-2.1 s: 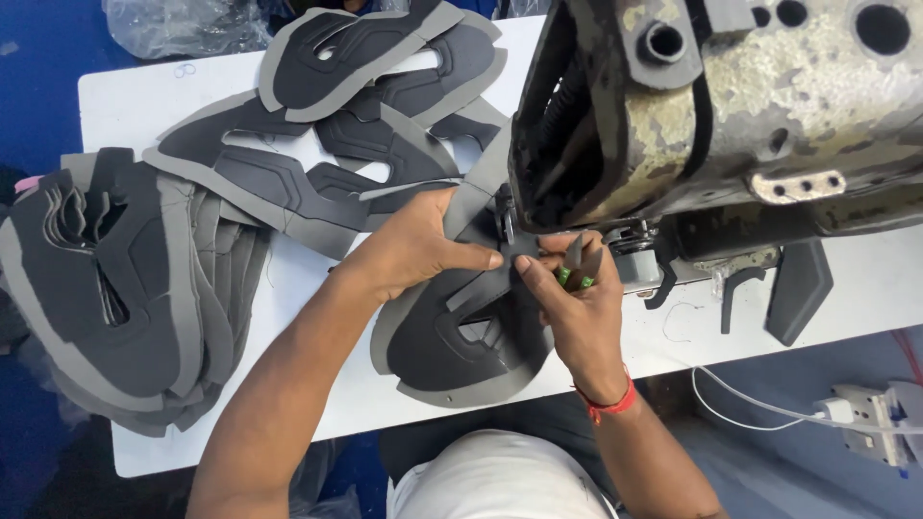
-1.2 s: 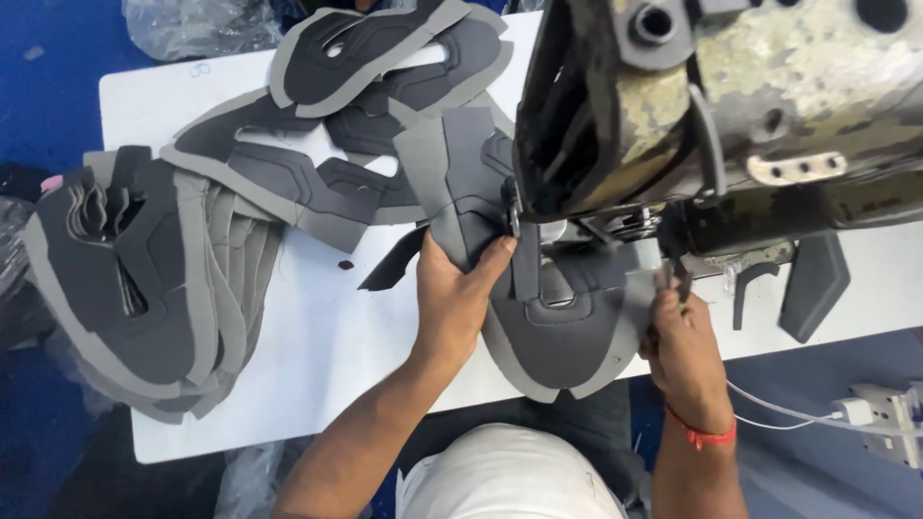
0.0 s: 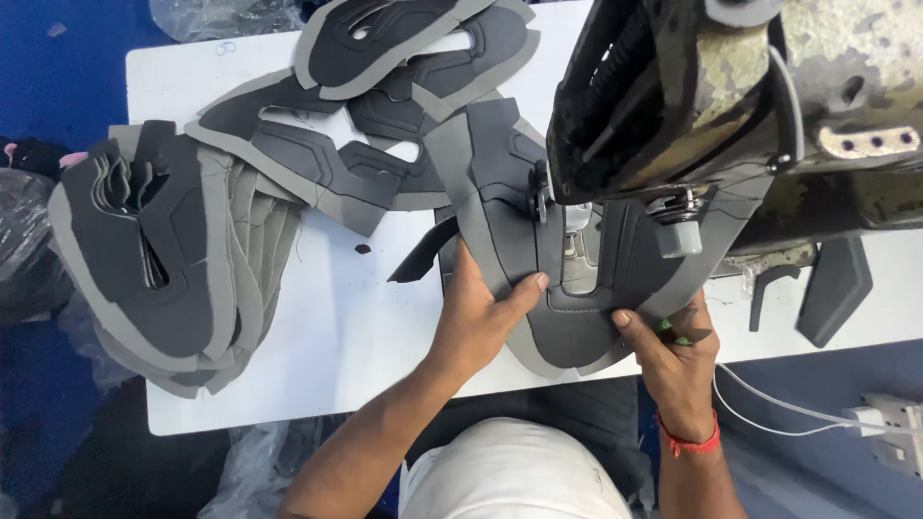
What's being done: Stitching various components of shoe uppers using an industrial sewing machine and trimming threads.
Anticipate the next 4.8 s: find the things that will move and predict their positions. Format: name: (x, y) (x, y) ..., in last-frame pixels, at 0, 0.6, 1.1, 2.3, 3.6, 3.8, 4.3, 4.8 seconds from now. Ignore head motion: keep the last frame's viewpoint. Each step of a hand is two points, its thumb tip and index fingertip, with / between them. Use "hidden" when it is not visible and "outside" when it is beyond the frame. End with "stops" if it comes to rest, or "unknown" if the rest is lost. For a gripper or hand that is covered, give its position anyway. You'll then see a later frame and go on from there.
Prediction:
green-handled thread snips: (681, 336) (686, 314) (692, 270) (660, 290) (449, 281) (434, 270) (424, 265) (423, 265)
black and grey shoe upper: (574, 259) (572, 246) (555, 214) (555, 204) (513, 242) stops
black and grey shoe upper: (425, 248) (419, 229) (411, 188) (411, 162) (374, 191) (368, 197) (350, 207) (353, 203)
left hand: (541, 280)/(506, 220) (540, 263)/(504, 202) (541, 231)/(501, 167) (527, 221)/(513, 163) (424, 261)/(389, 218) (425, 266)/(386, 226) (422, 263)/(378, 244) (420, 262)/(379, 243)
right hand: (619, 314)/(646, 272) (621, 294)/(657, 239) (626, 249)/(676, 185) (608, 279)/(622, 270) (458, 292)/(456, 298) (437, 278)/(441, 294) (431, 276)/(431, 265) (427, 276)/(430, 260)

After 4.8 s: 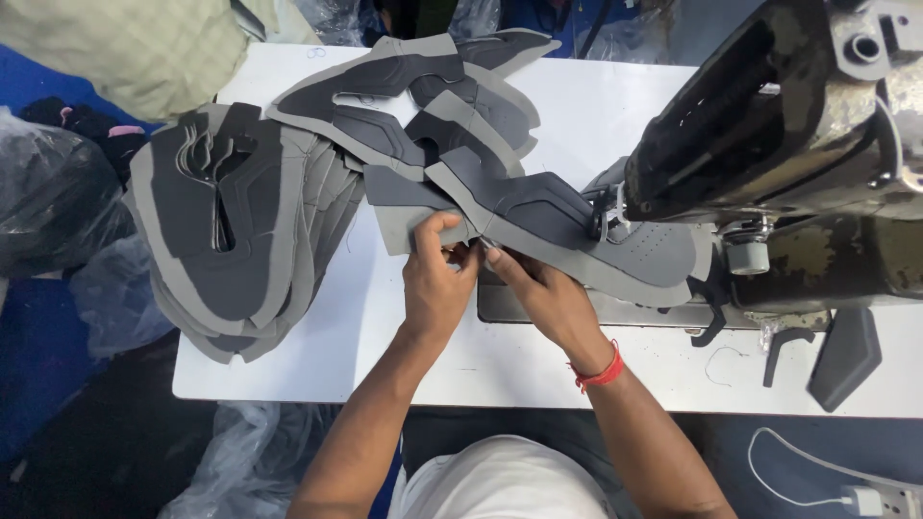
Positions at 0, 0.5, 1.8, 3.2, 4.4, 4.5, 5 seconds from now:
green-handled thread snips: (489, 245) (491, 246) (494, 323) (655, 280) (709, 285) (710, 279) (699, 275)
black and grey shoe upper: (574, 234) (574, 234) (574, 234) (572, 234) (590, 241) (592, 236) (599, 226)
black and grey shoe upper: (433, 180) (433, 180) (425, 163) (504, 85) stops
left hand: (479, 245)/(450, 219) (481, 244)/(452, 218) (446, 225)/(441, 224) (568, 243)/(565, 206) (599, 289)/(588, 240) (601, 280)/(591, 231) (603, 236)/(605, 184)
right hand: (495, 253)/(491, 244) (497, 254)/(490, 244) (495, 334)/(500, 341) (624, 260)/(634, 228) (670, 278)/(668, 257) (672, 268)/(671, 246) (661, 261)/(660, 244)

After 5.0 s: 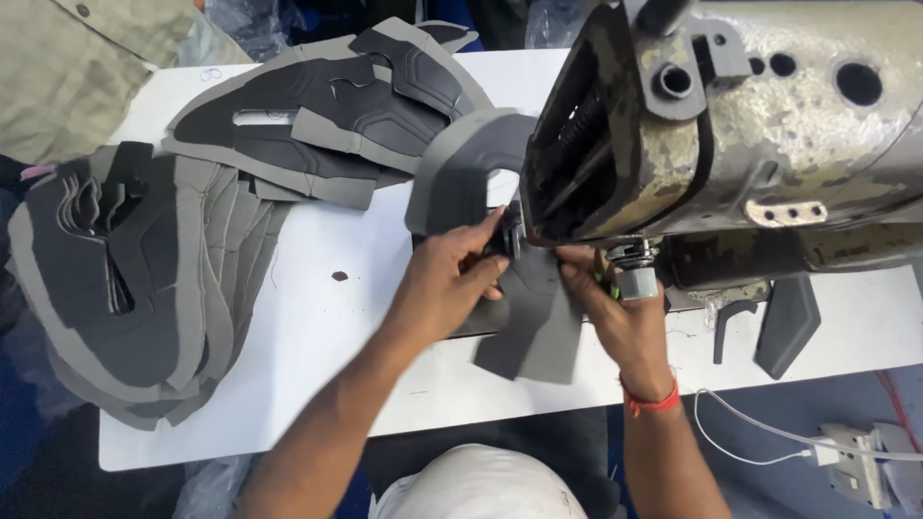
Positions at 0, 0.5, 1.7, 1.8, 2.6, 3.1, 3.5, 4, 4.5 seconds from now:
green-handled thread snips: (609, 281) (589, 292) (569, 307) (570, 327) (583, 373) (659, 304) (684, 326) (679, 303) (746, 355)
black and grey shoe upper: (512, 238) (507, 242) (480, 226) (496, 226) stops
curved dark grey strip: (660, 308) (660, 308) (660, 308) (660, 308) (660, 308) (658, 314) (656, 319) (650, 313) (683, 328)
left hand: (504, 258)/(500, 200) (504, 300)/(484, 249) (479, 215)/(500, 166) (456, 212)/(454, 158) (481, 401)/(476, 394) (492, 388)/(493, 374) (494, 387)/(496, 374) (497, 384)/(498, 371) (553, 386)/(551, 378)
right hand: (570, 271)/(567, 254) (551, 287)/(548, 258) (542, 295)/(551, 251) (550, 320)/(553, 288) (572, 367)/(566, 353) (652, 285)/(672, 250) (669, 307)/(683, 294) (661, 307)/(673, 292) (705, 344)/(708, 331)

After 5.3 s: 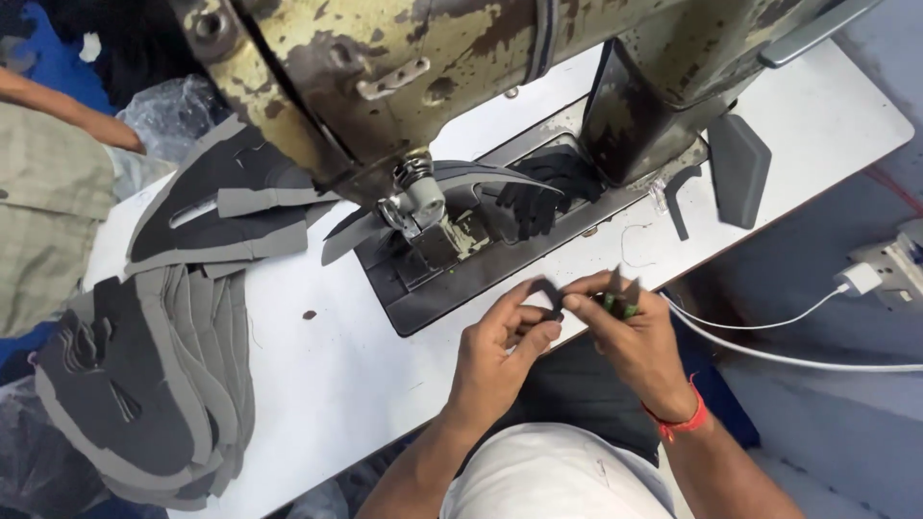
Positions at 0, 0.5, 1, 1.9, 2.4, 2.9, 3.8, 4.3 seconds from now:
green-handled thread snips: (622, 296) (639, 291) (598, 303) (592, 328) (586, 322) (619, 313) (573, 314) (572, 321)
black and grey shoe upper: (118, 382) (118, 382) (133, 380) (144, 382) (122, 395) (92, 444) (498, 349) (497, 349)
curved dark grey strip: (548, 294) (583, 303) (554, 309) (554, 333) (548, 321) (571, 301) (520, 297) (521, 303)
left hand: (549, 326)/(548, 296) (371, 327)/(367, 302) (161, 391)/(111, 422) (162, 396)/(119, 423) (143, 425)/(114, 475) outside/(135, 509) (497, 361)/(498, 332) (498, 364)/(498, 331)
right hand: (574, 300)/(568, 293) (591, 295)/(592, 287) (558, 314)/(551, 300) (556, 340)/(546, 326) (550, 336)/(541, 319) (575, 322)/(568, 305) (527, 330)/(524, 302) (527, 337)/(525, 309)

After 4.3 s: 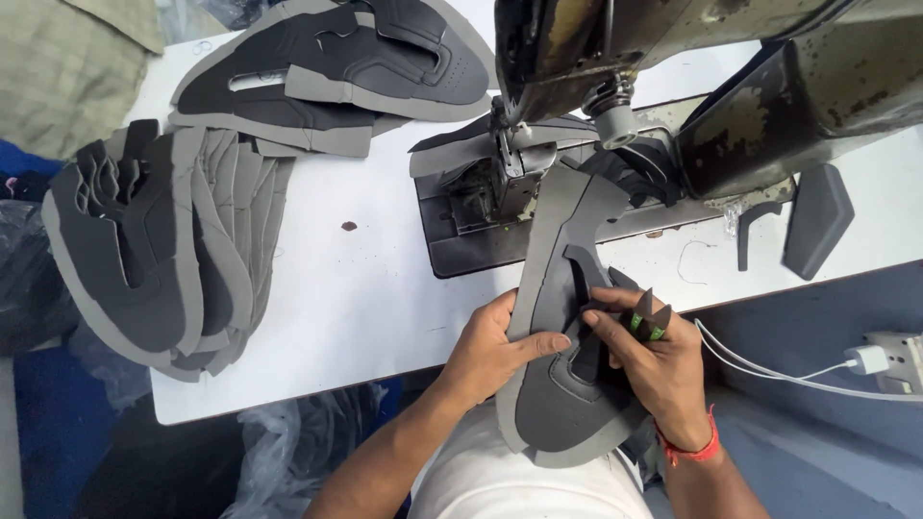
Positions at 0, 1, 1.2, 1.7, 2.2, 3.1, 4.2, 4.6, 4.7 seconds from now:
green-handled thread snips: (649, 319) (667, 308) (665, 309) (662, 310) (662, 308) (725, 299) (673, 302) stops
black and grey shoe upper: (573, 326) (598, 321) (601, 323) (597, 319) (598, 318) (602, 313) (611, 319) stops
curved dark grey strip: (584, 285) (594, 296) (592, 297) (596, 292) (596, 292) (593, 295) (598, 299) stops
left hand: (565, 341)/(563, 308) (573, 351)/(565, 305) (574, 353)/(567, 305) (571, 349)/(566, 296) (570, 353)/(562, 305) (562, 346)/(560, 303) (571, 354)/(565, 301) stops
right hand: (593, 321)/(596, 293) (615, 311)/(616, 274) (605, 318)/(613, 277) (606, 312)/(615, 275) (606, 310)/(611, 273) (681, 291)/(671, 277) (622, 302)/(610, 279) (617, 308)/(614, 284) (616, 308)/(614, 285)

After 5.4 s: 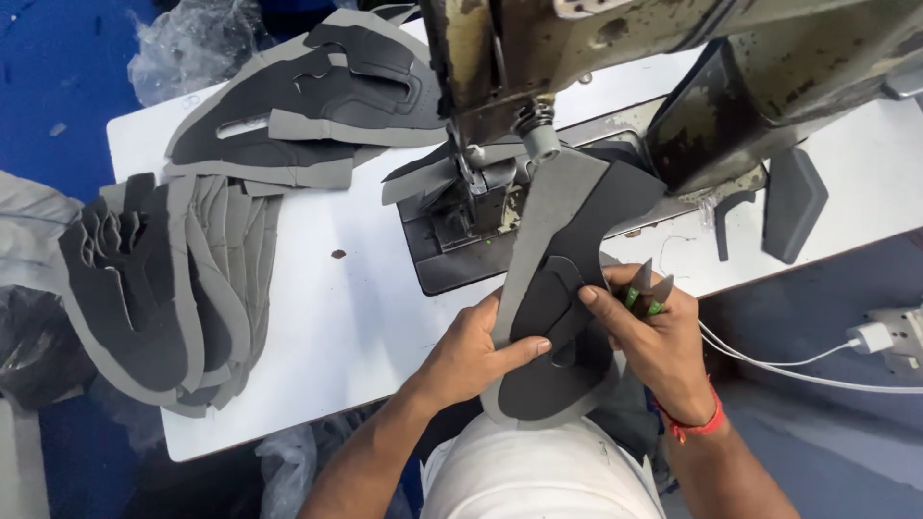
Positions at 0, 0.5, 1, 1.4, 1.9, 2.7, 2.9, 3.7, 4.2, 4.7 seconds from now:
green-handled thread snips: (648, 291) (610, 310) (542, 274) (505, 260) (487, 240) (518, 208) (522, 212) (535, 198) (635, 246) (621, 249)
black and grey shoe upper: (444, 173) (444, 173) (444, 173) (444, 173) (444, 173) (444, 173) (444, 173) (381, 157) (372, 198) (383, 213)
black and grey shoe upper: (562, 300) (543, 293) (468, 287) (428, 264) (415, 249) (426, 253) (429, 255) (452, 226) (497, 222) (501, 214)
curved dark grey strip: (570, 291) (543, 293) (468, 290) (432, 267) (415, 246) (454, 238) (456, 240) (463, 217) (479, 213) (466, 197)
left hand: (544, 346)/(543, 301) (536, 293)/(522, 271) (480, 253)/(482, 251) (447, 232)/(467, 216) (437, 218)/(450, 206) (444, 223)/(457, 179) (447, 224)/(455, 181) (453, 199)/(446, 165) (463, 204)/(439, 175) (470, 224)/(435, 187)
right hand: (588, 294)/(589, 284) (559, 304)/(570, 293) (498, 279)/(520, 286) (463, 265)/(479, 289) (444, 242)/(449, 255) (472, 215)/(489, 209) (475, 216)/(496, 192) (499, 186)/(506, 177) (604, 245)/(606, 265) (563, 256)/(579, 229)

